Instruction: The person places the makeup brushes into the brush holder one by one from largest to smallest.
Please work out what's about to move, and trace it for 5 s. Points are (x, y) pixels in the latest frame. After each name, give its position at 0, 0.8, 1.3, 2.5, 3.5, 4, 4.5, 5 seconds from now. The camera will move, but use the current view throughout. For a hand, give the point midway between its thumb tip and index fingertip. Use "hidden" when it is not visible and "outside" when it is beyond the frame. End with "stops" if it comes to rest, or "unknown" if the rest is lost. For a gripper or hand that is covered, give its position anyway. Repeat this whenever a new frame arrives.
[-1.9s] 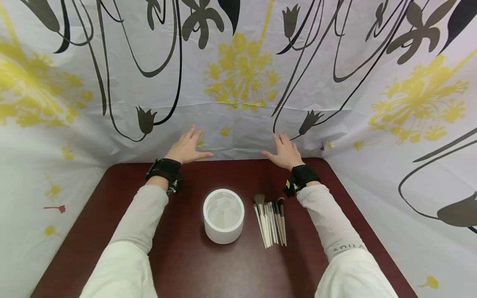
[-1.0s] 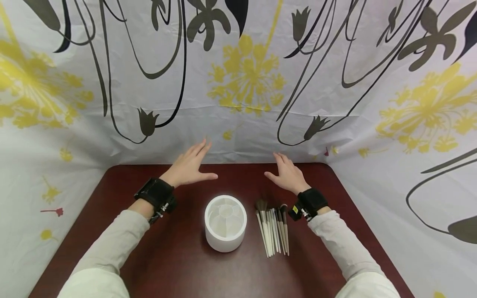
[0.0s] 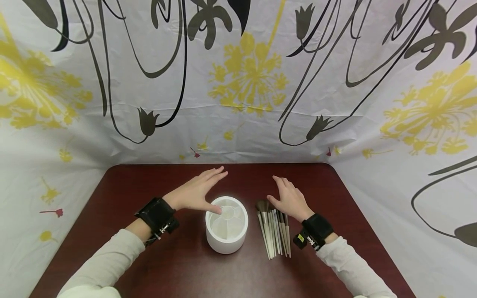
left hand: (227, 193) (228, 209) (229, 216) (228, 220) stops
right hand: (274, 187) (271, 204) (268, 212) (265, 223) (269, 223) (269, 222) stops

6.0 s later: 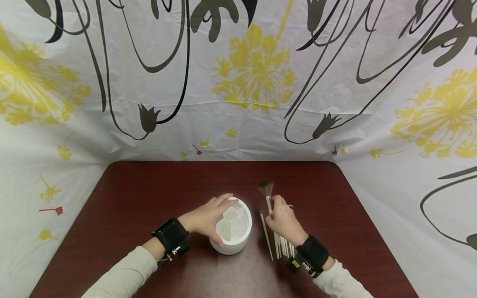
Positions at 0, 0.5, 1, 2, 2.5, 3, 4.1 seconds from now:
large fluffy powder brush with white handle: (271, 209) (270, 205) (268, 202) (261, 196) (256, 196) (248, 201) (245, 206)
right hand: (274, 208) (275, 204) (274, 203) (263, 196) (258, 197) (252, 204) (248, 209)

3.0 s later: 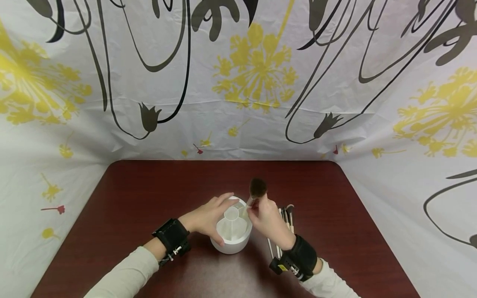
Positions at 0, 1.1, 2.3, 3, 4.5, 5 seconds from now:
right hand: (253, 204) (249, 208) (274, 210) (292, 218) (296, 224) (297, 225)

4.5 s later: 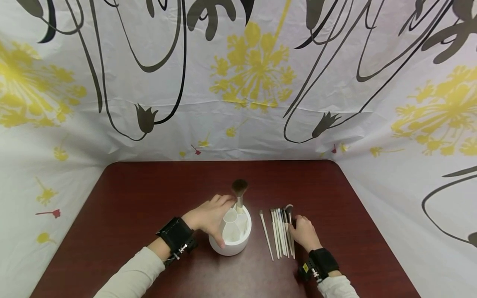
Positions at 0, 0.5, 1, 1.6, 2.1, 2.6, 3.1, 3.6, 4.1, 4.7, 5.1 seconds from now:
angled contour brush with dark ferrule: (291, 228) (291, 228) (291, 228) (292, 226) (290, 220) (287, 214) (282, 210) (274, 208) (265, 209) (255, 211) (253, 212)
right hand: (295, 224) (296, 225) (296, 224) (297, 223) (295, 216) (291, 210) (287, 205) (280, 203) (271, 204) (261, 207) (259, 208)

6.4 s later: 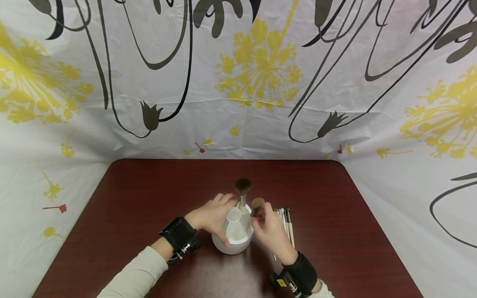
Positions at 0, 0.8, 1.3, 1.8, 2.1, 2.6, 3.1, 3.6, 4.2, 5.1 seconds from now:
angled contour brush with dark ferrule: (250, 219) (250, 220) (240, 201) stops
slim flat brush with dark tip: (291, 229) (291, 229) (291, 229) (291, 229) (291, 229) (291, 229) (291, 230) (292, 229) (294, 222) (289, 216)
right hand: (258, 217) (257, 219) (275, 215) (298, 221) (296, 224) (294, 225) (295, 226) (296, 226) (298, 219) (293, 211)

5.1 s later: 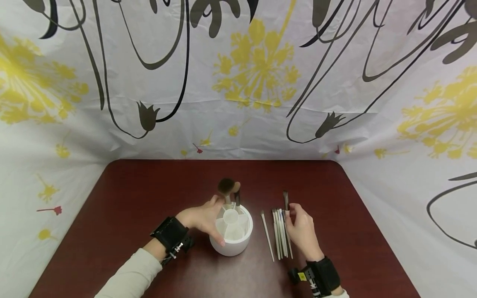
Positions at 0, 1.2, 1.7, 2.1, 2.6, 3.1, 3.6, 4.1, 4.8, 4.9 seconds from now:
slim flat brush with dark tip: (288, 218) (282, 211) (277, 209) (273, 207) (270, 205) (264, 204) (260, 204) (254, 205) (250, 209) (250, 211)
right hand: (291, 211) (287, 208) (282, 208) (279, 206) (274, 204) (269, 204) (264, 205) (259, 206) (253, 211) (253, 212)

